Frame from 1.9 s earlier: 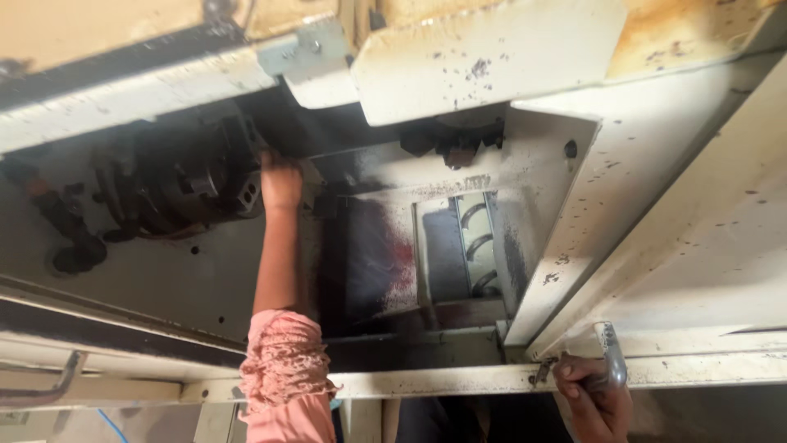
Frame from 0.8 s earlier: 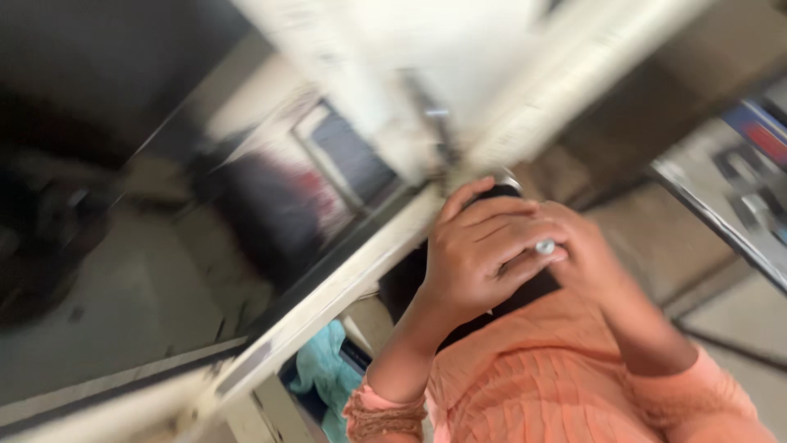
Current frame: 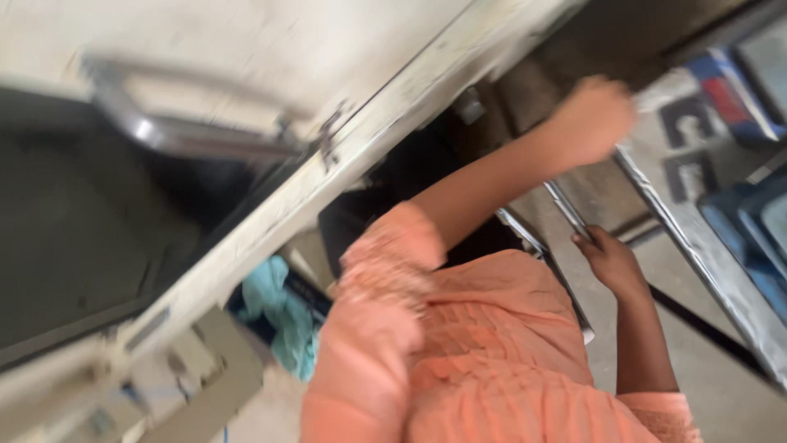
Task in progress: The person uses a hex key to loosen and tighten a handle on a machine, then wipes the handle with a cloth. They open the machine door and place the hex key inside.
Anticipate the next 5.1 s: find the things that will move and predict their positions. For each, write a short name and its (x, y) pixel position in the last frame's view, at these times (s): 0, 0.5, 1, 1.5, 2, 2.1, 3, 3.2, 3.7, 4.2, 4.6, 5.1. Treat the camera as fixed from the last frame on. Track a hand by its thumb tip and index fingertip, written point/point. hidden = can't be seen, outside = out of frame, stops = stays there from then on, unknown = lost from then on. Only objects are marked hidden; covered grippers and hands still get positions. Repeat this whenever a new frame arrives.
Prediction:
steel shaft: (569, 213) (572, 218) (584, 203) (595, 233) (635, 221) (623, 228) (514, 249) (512, 265) (510, 249) (507, 249) (507, 262) (505, 259)
flat C-shaped snap gauge: (686, 122) (686, 122) (688, 103) (651, 135) (577, 183) (569, 184) (500, 268) (490, 280) (486, 266) (491, 267) (485, 279) (476, 283)
left hand: (606, 135)/(611, 128) (645, 108)/(681, 93) (665, 136)/(711, 109) (645, 144)/(656, 138) (597, 177)/(588, 175) (593, 212)/(594, 161) (546, 305)/(502, 228) (543, 310)/(495, 230) (539, 295)/(483, 221) (533, 293)/(472, 226) (525, 308)/(478, 238) (518, 311)/(472, 240)
right hand: (574, 237)/(584, 232) (577, 233)/(586, 233) (588, 214)/(595, 212) (595, 247)/(596, 243) (635, 245)/(623, 238) (621, 249)/(623, 233) (526, 274)/(530, 242) (521, 300)/(518, 268) (520, 271)/(521, 239) (512, 266)/(515, 235) (511, 294)/(498, 260) (504, 301)/(478, 276)

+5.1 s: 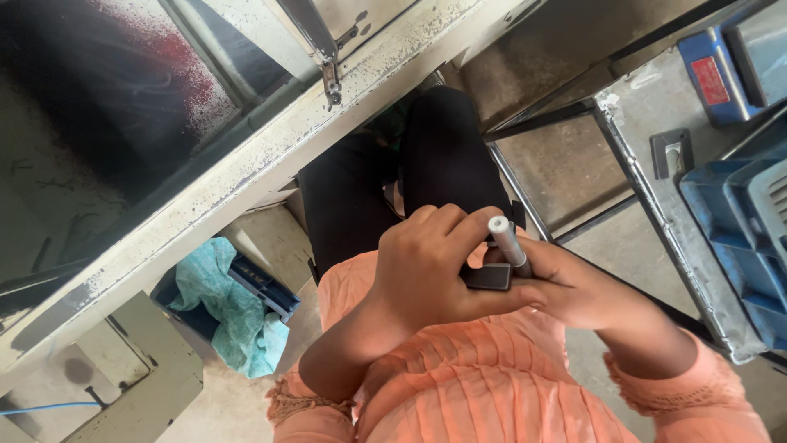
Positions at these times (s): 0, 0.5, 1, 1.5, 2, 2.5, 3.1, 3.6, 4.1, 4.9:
steel shaft: (510, 246) (495, 247) (473, 235) (473, 234) (502, 217) (508, 225) (469, 252) (535, 215) (635, 210) outside
flat C-shaped snap gauge: (487, 268) (482, 256) (457, 250) (451, 254) (425, 249) (418, 219) (454, 262) (395, 243) (469, 229) (648, 123)
left hand: (541, 296)/(490, 222) (536, 286)/(479, 208) (516, 275)/(446, 210) (510, 285)/(445, 212) (475, 292)/(450, 219) (367, 232)/(451, 218) (504, 307)/(443, 222) (436, 281)/(409, 216) (488, 269)/(468, 213) (632, 146)/(654, 117)
right hand: (507, 289)/(482, 264) (512, 245)/(513, 211) (489, 247)/(492, 218) (464, 267)/(478, 236) (493, 278)/(477, 260) (517, 249)/(480, 235) (468, 278)/(479, 247) (562, 234)/(533, 248) (619, 210)/(625, 196) outside

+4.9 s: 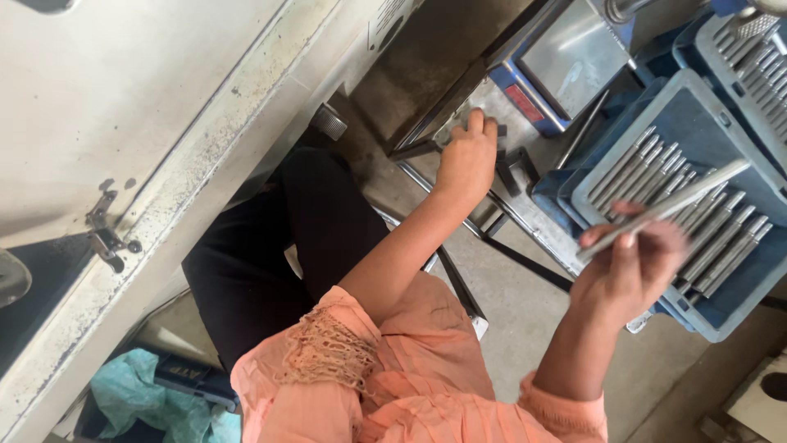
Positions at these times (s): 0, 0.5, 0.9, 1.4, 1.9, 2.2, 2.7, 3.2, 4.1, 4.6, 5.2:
steel shaft: (664, 209) (630, 78) (612, 76) (619, 57) (620, 37) (624, 34) (622, 36) (620, 37) (422, 240) (137, 437) outside
left hand: (477, 154)/(485, 122) (435, 204)/(431, 179) (417, 196)/(413, 174) (419, 198)/(412, 175) (419, 199)/(411, 178) (420, 200)/(411, 178) (419, 200)/(411, 178) (418, 199)/(411, 179) (339, 300)/(326, 274) outside outside
right hand: (628, 222)/(657, 212) (586, 87)/(618, 68) (580, 87)/(600, 72) (590, 67)/(611, 49) (594, 49)/(614, 34) (600, 45)/(620, 32) (602, 41)/(621, 29) (604, 40)/(621, 30) (380, 262)/(368, 237) (157, 414)/(113, 405) outside

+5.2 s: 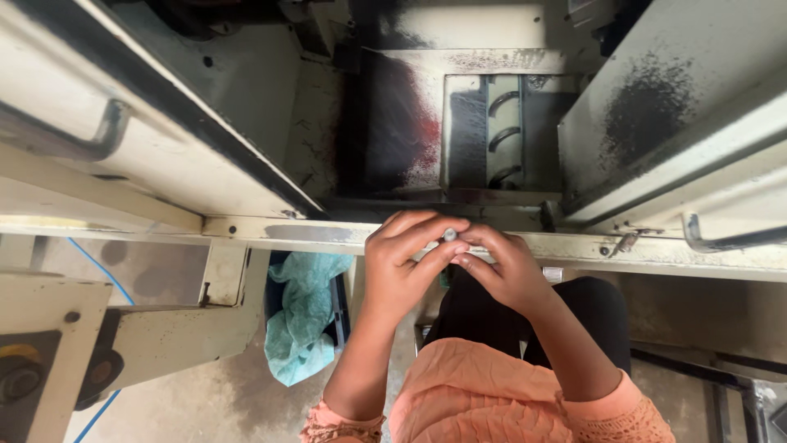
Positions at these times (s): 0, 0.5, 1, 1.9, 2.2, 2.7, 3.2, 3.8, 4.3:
steel shaft: (450, 236) (450, 157) (396, 112) (371, 27) outside outside outside outside outside
left hand: (466, 240)/(460, 214) (370, 180)/(357, 167) (363, 187)/(357, 191) (361, 183)/(358, 187) (359, 185)/(357, 190) (363, 191)/(360, 201) (362, 189)/(360, 198) (361, 188)/(358, 194) (349, 190)/(342, 192)
right hand: (461, 255)/(462, 237) (450, 178)/(468, 120) (394, 107)/(390, 88) (377, 32)/(373, 17) outside outside outside (426, 27)/(411, 35) (656, 214)/(671, 205)

